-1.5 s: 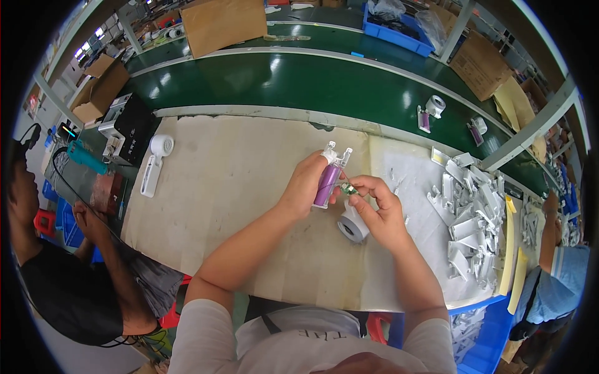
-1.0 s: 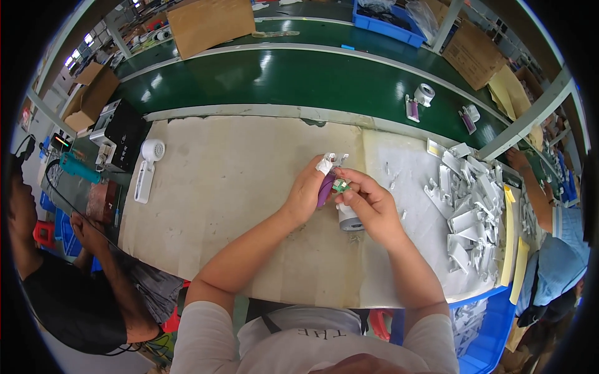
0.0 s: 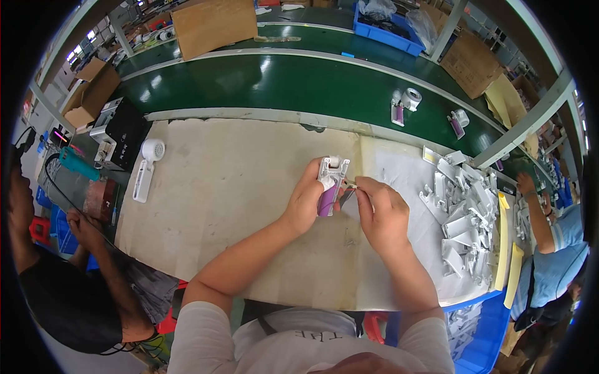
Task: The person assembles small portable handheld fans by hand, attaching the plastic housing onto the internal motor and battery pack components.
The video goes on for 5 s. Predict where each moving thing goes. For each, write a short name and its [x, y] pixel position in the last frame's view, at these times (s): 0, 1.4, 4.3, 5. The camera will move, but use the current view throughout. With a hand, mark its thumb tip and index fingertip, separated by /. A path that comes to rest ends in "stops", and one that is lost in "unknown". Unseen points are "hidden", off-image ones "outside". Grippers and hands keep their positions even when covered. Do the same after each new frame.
white handheld fan with purple battery: [329, 189] [342, 198] [339, 204] [339, 194]
left hand: [324, 180]/[336, 163] [333, 199]/[347, 179] [331, 178]/[348, 176] [330, 189]/[334, 188]
right hand: [357, 194]/[359, 178] [356, 200]/[360, 194] [349, 212]/[348, 161] [373, 190]/[368, 167]

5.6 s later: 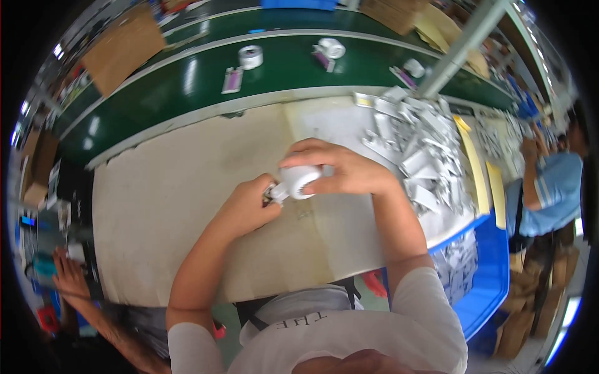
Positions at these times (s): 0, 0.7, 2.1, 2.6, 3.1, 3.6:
white handheld fan with purple battery: [288, 187] [272, 176] [215, 191] [212, 193] stops
white plastic handle cover: hidden [421, 193] hidden hidden [312, 201] [317, 175]
left hand: [278, 206]/[276, 190] [272, 161]/[291, 163] [254, 188]/[248, 159] [252, 188]/[251, 162] [235, 182]/[237, 156] [236, 179]/[236, 154]
right hand: [312, 193]/[288, 165] [428, 212]/[428, 185] [288, 184]/[268, 173] [288, 186]/[265, 173] [311, 187]/[309, 162] [325, 191]/[323, 156]

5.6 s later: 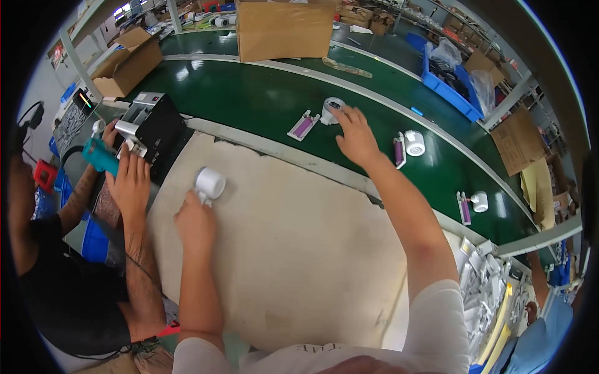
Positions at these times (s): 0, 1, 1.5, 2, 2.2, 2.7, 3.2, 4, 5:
white handheld fan with purple battery: [207, 190] [131, 203] stops
white handheld fan with purple battery: [319, 117] [379, 266] [405, 299] [390, 317] [379, 325] [362, 300] [361, 260] [349, 254] [314, 230]
white plastic handle cover: hidden hidden hidden hidden hidden hidden [409, 297] [384, 293] [361, 263]
left hand: [208, 204]/[197, 190] [391, 262]/[395, 262] [419, 319]/[419, 313] [387, 335]/[389, 322] [375, 339]/[376, 327] [379, 311]/[385, 308] [373, 279]/[383, 269] [367, 276]/[372, 255] [339, 256]/[337, 224]
right hand: [342, 137]/[332, 113] [434, 288]/[439, 261] [449, 312]/[463, 308] [421, 344]/[430, 321] [405, 343]/[409, 320] [471, 332]/[483, 312] [416, 325]/[406, 318] [388, 301]/[396, 285] [369, 269]/[374, 267]

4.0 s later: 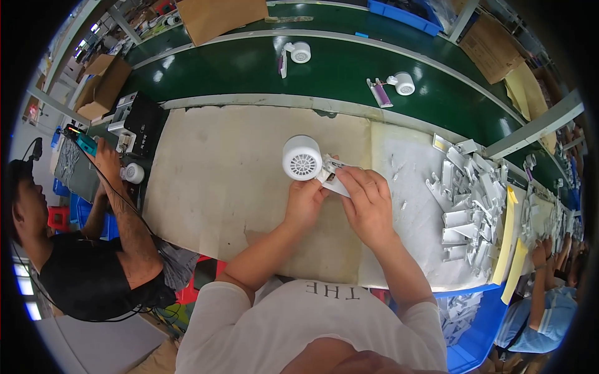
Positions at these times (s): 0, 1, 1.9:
white handheld fan with purple battery: [316, 167] [268, 146] [229, 149]
white plastic handle cover: [338, 185] [298, 155] [251, 149]
left hand: [320, 173]/[325, 156] [269, 148]/[265, 126] [227, 144]/[232, 134]
right hand: [349, 196]/[343, 174] [308, 160]/[321, 162] [260, 150]/[278, 154]

